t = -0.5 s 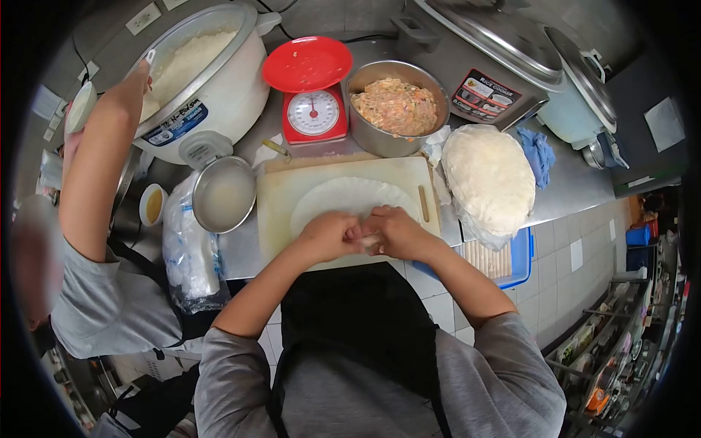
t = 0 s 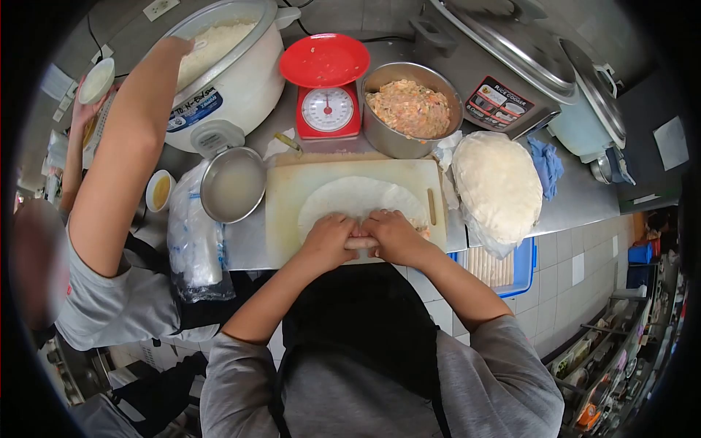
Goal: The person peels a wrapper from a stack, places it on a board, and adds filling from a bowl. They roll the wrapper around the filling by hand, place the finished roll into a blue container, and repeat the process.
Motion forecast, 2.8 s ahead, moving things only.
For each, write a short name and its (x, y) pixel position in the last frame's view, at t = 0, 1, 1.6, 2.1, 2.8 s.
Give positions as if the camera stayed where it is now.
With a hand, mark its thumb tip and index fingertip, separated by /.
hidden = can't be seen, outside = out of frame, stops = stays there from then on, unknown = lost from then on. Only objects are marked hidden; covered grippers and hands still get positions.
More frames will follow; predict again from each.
white spring roll wrapper with filling: (361, 215) (363, 217) (362, 197) (361, 195) (355, 194)
left hand: (355, 254)/(350, 236) (357, 267)/(359, 237) (351, 214)/(356, 191) (320, 205)/(323, 195) (350, 208)/(349, 187)
right hand: (372, 254)/(368, 237) (384, 267)/(379, 235) (378, 213)/(371, 191) (408, 197)/(404, 186) (363, 203)/(357, 188)

